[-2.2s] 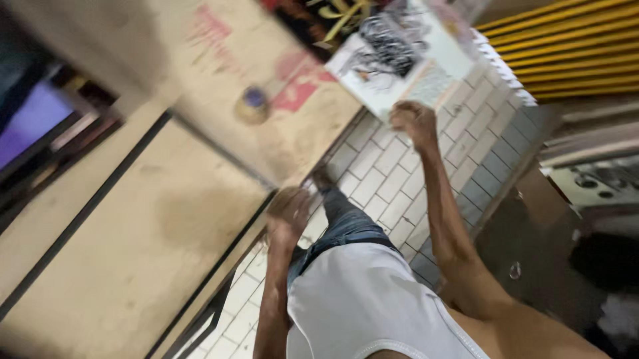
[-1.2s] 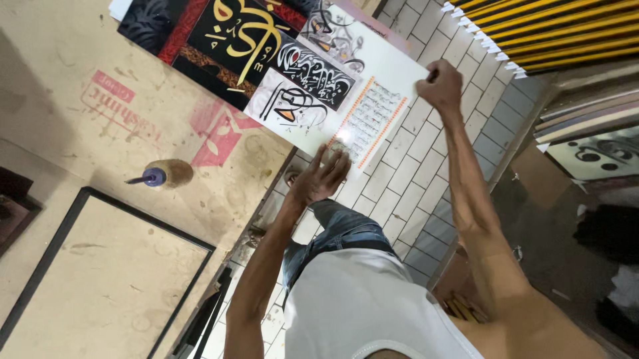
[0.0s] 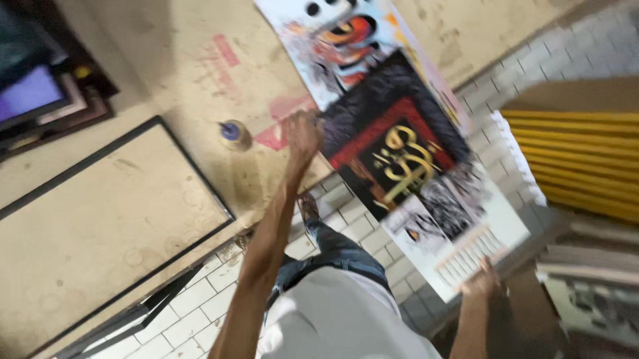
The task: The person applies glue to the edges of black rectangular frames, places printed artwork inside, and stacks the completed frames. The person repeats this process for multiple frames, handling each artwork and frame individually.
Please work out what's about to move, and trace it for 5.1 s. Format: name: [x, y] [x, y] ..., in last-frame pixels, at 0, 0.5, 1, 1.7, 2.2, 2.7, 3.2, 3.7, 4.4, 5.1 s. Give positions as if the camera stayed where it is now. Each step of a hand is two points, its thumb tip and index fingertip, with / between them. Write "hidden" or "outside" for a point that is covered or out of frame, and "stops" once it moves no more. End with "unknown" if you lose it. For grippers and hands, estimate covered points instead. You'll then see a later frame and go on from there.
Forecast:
black, red and white print with gold calligraphy: [419, 175] [227, 173] [131, 241] [121, 211] [118, 210] [121, 221] [113, 228] [116, 226] [153, 213] [115, 222]
black rectangular frame: [95, 244] [95, 244] [95, 244] [95, 244] [95, 244] [121, 221] [118, 226] [118, 225] [168, 206] [126, 213]
left hand: [325, 115]/[321, 110] [26, 331]/[10, 324] outside [1, 331]/outside [6, 332]/outside [35, 338]/[16, 346] outside/[17, 353] outside/[9, 352] [153, 354]/[151, 340] [65, 358]/[54, 353]
right hand: [484, 254]/[484, 236] [402, 171]/[403, 147] [235, 174]/[232, 152] [211, 158]/[204, 141] [211, 158]/[205, 144] [249, 190]/[252, 177] [269, 199]/[265, 191] [269, 196]/[265, 191] [178, 319]/[179, 319] [175, 320]/[176, 313]

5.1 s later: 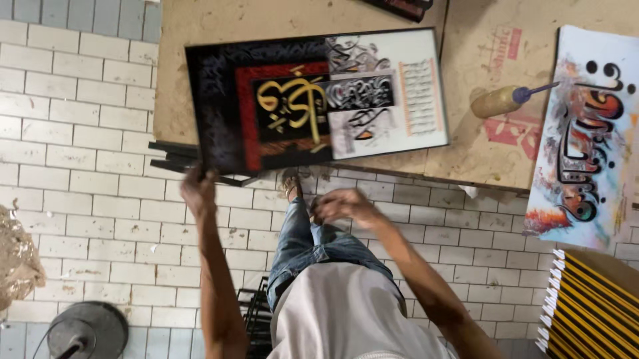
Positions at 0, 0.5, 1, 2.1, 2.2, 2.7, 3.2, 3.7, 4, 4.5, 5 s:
black, red and white print with gold calligraphy: [319, 100] [304, 76] [313, 103] [314, 112] [314, 113] [305, 122] [297, 121] outside outside outside outside
black rectangular frame: [319, 100] [302, 73] [312, 100] [313, 108] [314, 110] [304, 120] [297, 119] outside outside outside outside
left hand: [212, 165]/[204, 155] [227, 132]/[179, 93] [247, 160]/[199, 132] [243, 166]/[197, 129] [241, 159]/[186, 134] [189, 162]/[150, 172] [157, 149]/[154, 149] outside outside outside outside
right hand: [325, 205]/[317, 201] [325, 56]/outside [324, 85]/[330, 28] [331, 90]/[344, 46] [333, 89]/[343, 44] [382, 92]/[398, 72] [411, 123]/[415, 119] outside outside [452, 21]/[454, 5] [438, 37]/[448, 37]

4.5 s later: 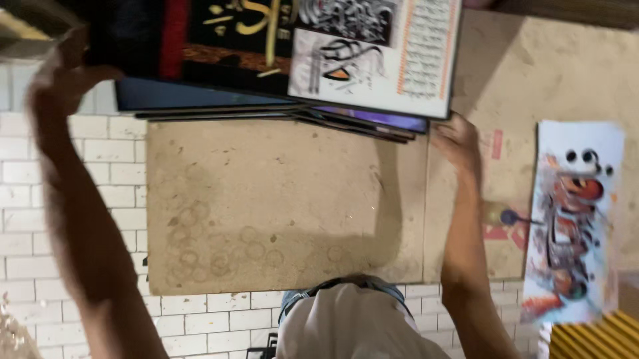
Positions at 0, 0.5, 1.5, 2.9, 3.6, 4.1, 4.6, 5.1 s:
black, red and white print with gold calligraphy: [280, 35] [277, 48] [397, 24] stops
black rectangular frame: [280, 35] [278, 48] [393, 40] stops
black rectangular frame: hidden hidden hidden [199, 292] [198, 307] [305, 178] [320, 191] [312, 203]
glue bottle with blue nozzle: [497, 214] [497, 214] [497, 214] [518, 175] [516, 194] [534, 234] [476, 196] [273, 225]
left hand: [140, 71]/[119, 35] [140, 44]/[121, 19] [53, 126]/[41, 125] [210, 278]/[207, 269] [328, 303]/[329, 290] [433, 241]/[421, 217] [262, 242]/[247, 231] [236, 247]/[194, 247]
right hand: [435, 131]/[435, 113] [422, 138]/[432, 137] [462, 212]/[430, 188] [491, 150]/[528, 150] [498, 201]/[513, 184] [524, 251]/[536, 223] [492, 201]/[474, 178] [287, 225]/[276, 191]

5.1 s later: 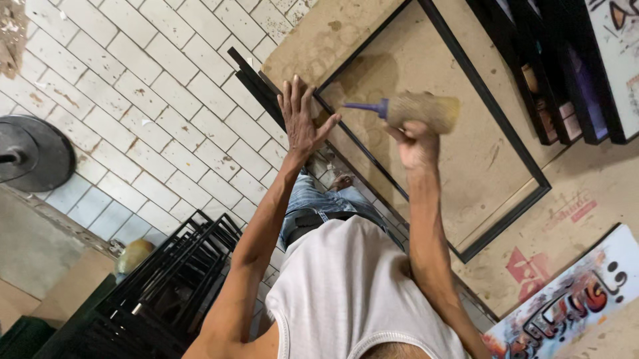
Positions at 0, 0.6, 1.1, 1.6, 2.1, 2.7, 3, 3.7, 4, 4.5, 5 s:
glue bottle with blue nozzle: [419, 112] [381, 98] [447, 42] [454, 27] [538, 168] [566, 209] [513, 228] [467, 286] [479, 236] [353, 67] [453, 191]
left hand: [345, 109]/[313, 76] [342, 121]/[314, 91] [336, 130]/[313, 98] [334, 126]/[309, 95] [322, 118]/[300, 84] [319, 110]/[293, 79] [317, 110]/[293, 80] [314, 116]/[278, 78] [322, 114]/[297, 86] [345, 130]/[309, 80] [340, 129]/[309, 80]
right hand: [409, 128]/[421, 94] [367, 115]/[382, 83] [428, 50]/[445, 31] [423, 33]/outside [508, 158]/[548, 153] [541, 196]/[571, 193] [485, 217]/[513, 210] [441, 282]/[468, 268] [449, 241]/[466, 228] [330, 76]/[337, 65] [424, 192]/[435, 178]

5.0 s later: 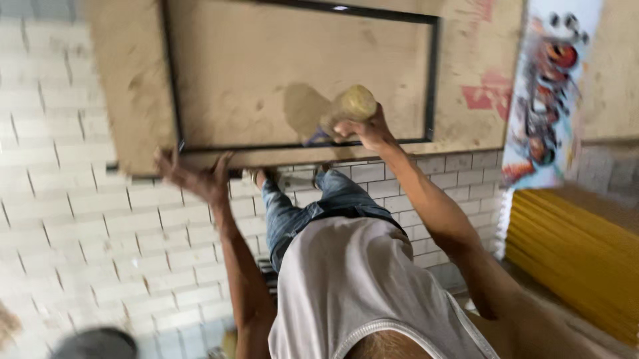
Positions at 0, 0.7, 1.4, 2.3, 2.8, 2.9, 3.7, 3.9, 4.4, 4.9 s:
white and orange print with black calligraphy: [549, 90] [549, 90] [510, 96] [494, 171] [510, 224] [533, 214] [312, 85] [307, 67] [304, 67] [300, 68]
glue bottle with blue nozzle: [349, 110] [490, 106] [493, 98] stops
left hand: [231, 148]/[168, 140] [410, 152]/[412, 150] [464, 190]/[471, 188] [483, 202]/[486, 196] [509, 171]/[510, 146] [530, 172]/[535, 145] [193, 118]/[168, 112] [191, 96]/[163, 92] [203, 91]/[160, 85] [188, 117]/[164, 116]
right hand: [338, 127]/[337, 107] [470, 108]/[451, 101] [541, 195]/[541, 190] [477, 253]/[472, 245] [487, 296]/[488, 294] [497, 289]/[500, 284] [427, 119]/[432, 103] [421, 93]/[431, 76] [420, 89]/[425, 78] [418, 121]/[424, 125]

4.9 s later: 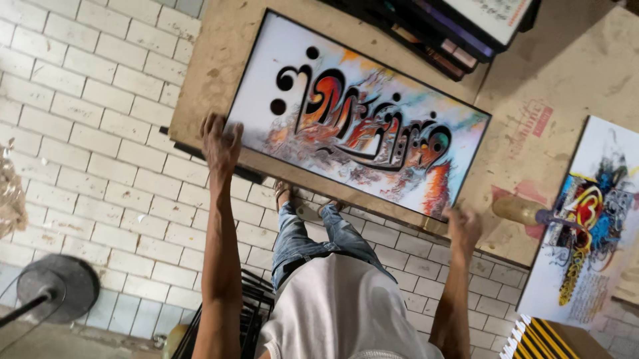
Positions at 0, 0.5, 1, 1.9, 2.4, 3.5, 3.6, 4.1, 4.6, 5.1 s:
black rectangular frame: [354, 118] [352, 126] [349, 126] [355, 123] [354, 126] outside outside outside outside outside
white and orange print with black calligraphy: [354, 118] [349, 127] [347, 126] [354, 124] [353, 126] outside outside outside outside outside
left hand: [243, 120]/[225, 111] [218, 134]/[219, 124] [219, 132]/[217, 122] [336, 191]/[348, 168] [251, 107]/[218, 89] outside outside outside outside [220, 195]/[217, 193]
right hand: [446, 206]/[450, 212] [455, 225]/[457, 210] [449, 221]/[455, 214] [357, 102]/[385, 51] [429, 178]/[455, 171] outside outside [511, 45]/[523, 37] [508, 111]/[510, 102] [534, 213]/[514, 182]

